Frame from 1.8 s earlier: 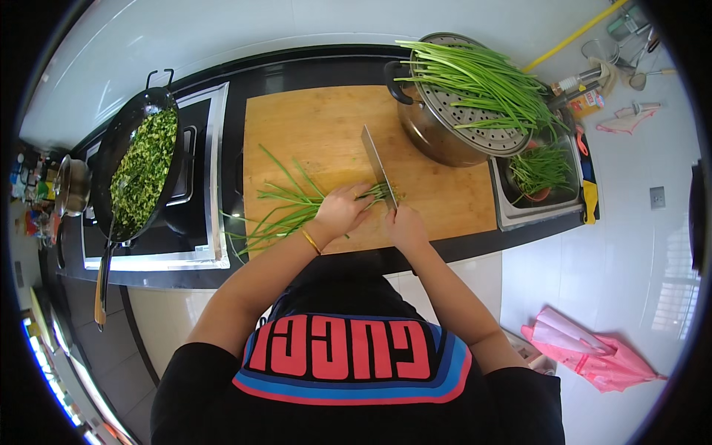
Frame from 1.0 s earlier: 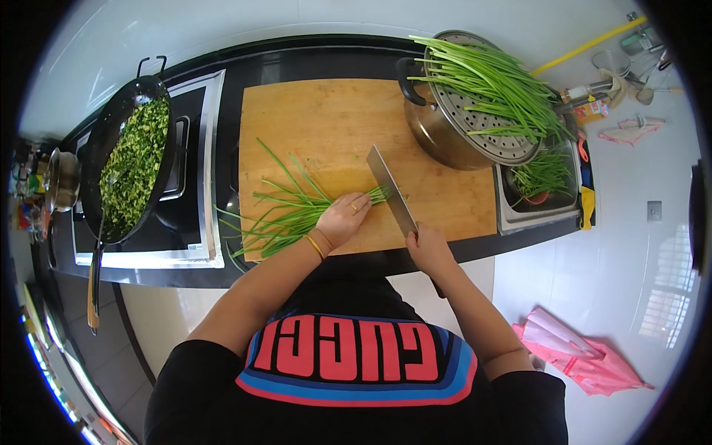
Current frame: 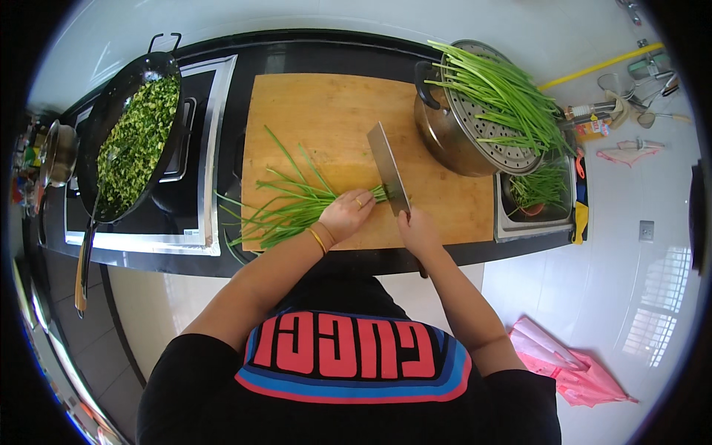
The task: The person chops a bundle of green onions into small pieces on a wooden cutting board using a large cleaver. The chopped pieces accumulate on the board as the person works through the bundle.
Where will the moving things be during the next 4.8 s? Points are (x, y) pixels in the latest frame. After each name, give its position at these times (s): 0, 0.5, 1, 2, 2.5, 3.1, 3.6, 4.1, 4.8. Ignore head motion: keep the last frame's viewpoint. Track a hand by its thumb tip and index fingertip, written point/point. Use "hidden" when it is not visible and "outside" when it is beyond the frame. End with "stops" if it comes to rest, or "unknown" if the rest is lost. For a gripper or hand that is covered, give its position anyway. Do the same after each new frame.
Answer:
large steel cleaver: (390, 172) (388, 178) (394, 190) (388, 178) (390, 197) (382, 176) (390, 199) (384, 173) (390, 197)
right hand: (401, 213)/(405, 218) (401, 221)/(404, 224) (408, 229)/(411, 234) (394, 220)/(401, 224) (404, 236)/(409, 242) (391, 218)/(395, 222) (404, 241)/(408, 243) (393, 214)/(396, 215) (405, 239)/(408, 241)

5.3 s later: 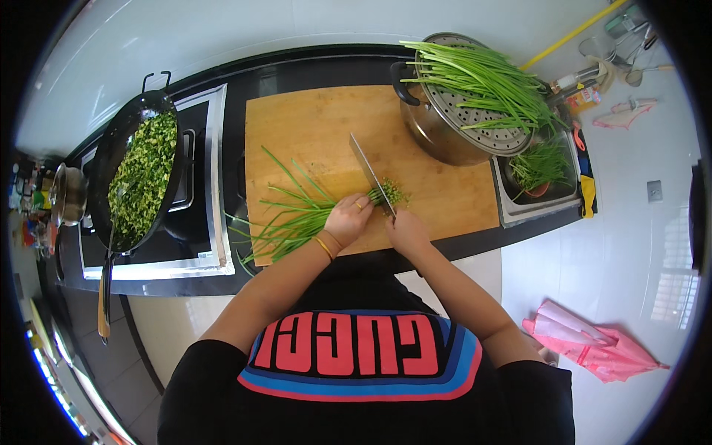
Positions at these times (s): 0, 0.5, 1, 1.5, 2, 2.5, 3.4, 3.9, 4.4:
large steel cleaver: (374, 177) (377, 178) (387, 197) (377, 185) (383, 186) (387, 196) (377, 186) (387, 190) (390, 204)
right hand: (389, 218)/(395, 220) (389, 217)/(394, 220) (407, 232)/(412, 235) (394, 224)/(399, 224) (398, 220)/(404, 222) (408, 234)/(414, 234) (393, 224)/(398, 225) (404, 231)/(408, 231) (412, 244)/(416, 243)

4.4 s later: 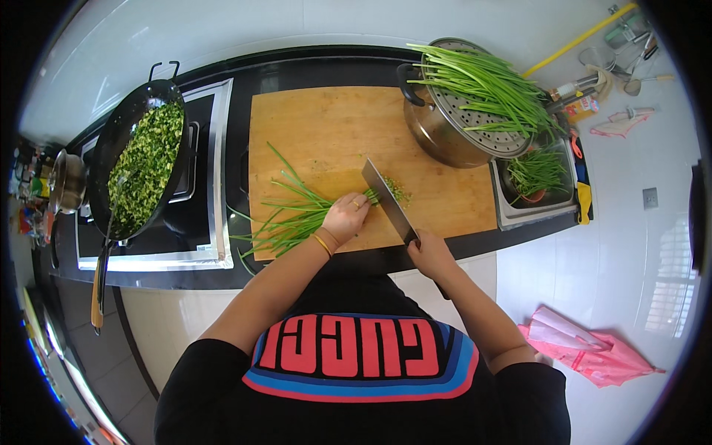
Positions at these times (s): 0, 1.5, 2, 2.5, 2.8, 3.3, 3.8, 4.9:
large steel cleaver: (392, 204) (389, 204) (377, 192) (386, 200) (387, 204) (366, 172) (382, 177) (365, 171)
right hand: (412, 243)/(416, 243) (407, 243)/(410, 243) (391, 229)/(395, 229) (404, 239)/(408, 240) (407, 243)/(411, 244) (381, 214)/(387, 215) (396, 217)/(401, 222) (382, 214)/(389, 216)

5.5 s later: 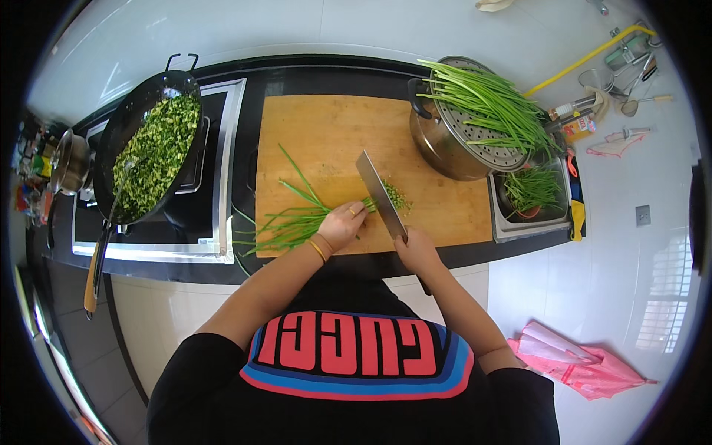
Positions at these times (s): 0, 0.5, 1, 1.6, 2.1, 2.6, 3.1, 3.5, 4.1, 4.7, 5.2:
large steel cleaver: (383, 198) (387, 211) (369, 183) (387, 207) (389, 217) (369, 188) (388, 191) (384, 216) (369, 194) (382, 207) (377, 207)
right hand: (398, 237)/(402, 240) (404, 251)/(408, 254) (383, 226)/(389, 229) (399, 246)/(403, 249) (405, 256)/(409, 259) (383, 229)/(388, 233) (397, 232)/(400, 239) (400, 254)/(405, 257) (382, 233)/(388, 237) (396, 245)/(401, 249) (391, 245)/(395, 247)

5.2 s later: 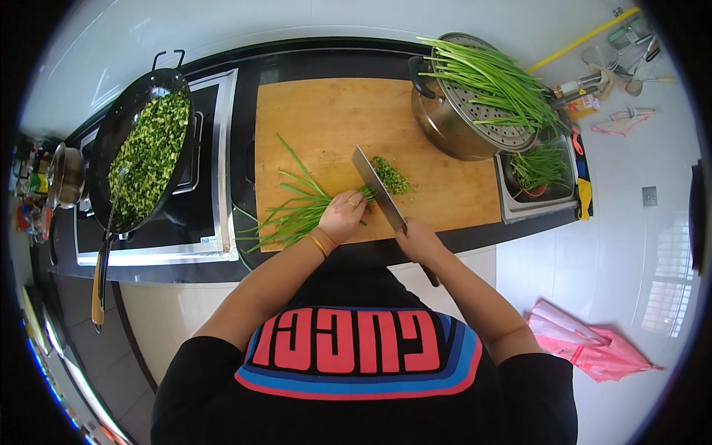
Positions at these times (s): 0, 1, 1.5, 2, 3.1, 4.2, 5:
large steel cleaver: (380, 191) (382, 195) (371, 189) (377, 174) (359, 168) (377, 197) (359, 173)
right hand: (397, 230)/(402, 232) (401, 234)/(406, 235) (387, 226)/(394, 229) (392, 216)/(399, 216) (377, 208)/(383, 207) (395, 238)/(402, 239) (377, 214)/(384, 215)

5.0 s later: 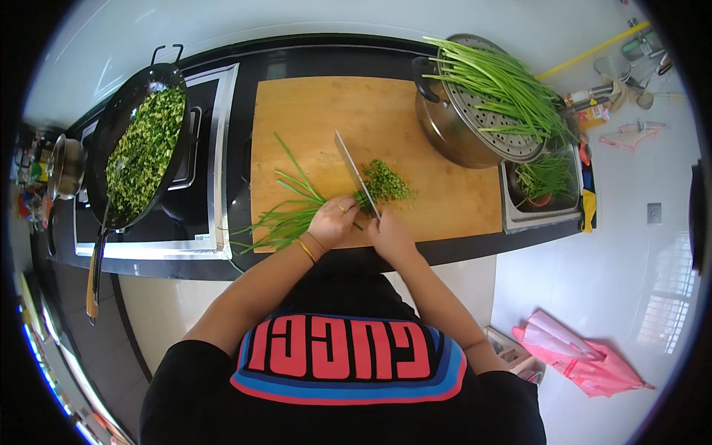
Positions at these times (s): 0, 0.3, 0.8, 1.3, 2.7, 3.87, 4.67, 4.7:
large steel cleaver: (358, 177) (387, 180) (377, 194) (378, 201) (377, 204) (373, 198) (363, 191) (361, 188)
right hand: (374, 220)/(381, 221) (400, 219)/(404, 222) (394, 235)/(401, 237) (393, 244)/(399, 244) (396, 245)/(403, 246) (392, 239)/(397, 239) (380, 234)/(386, 235) (378, 231)/(384, 232)

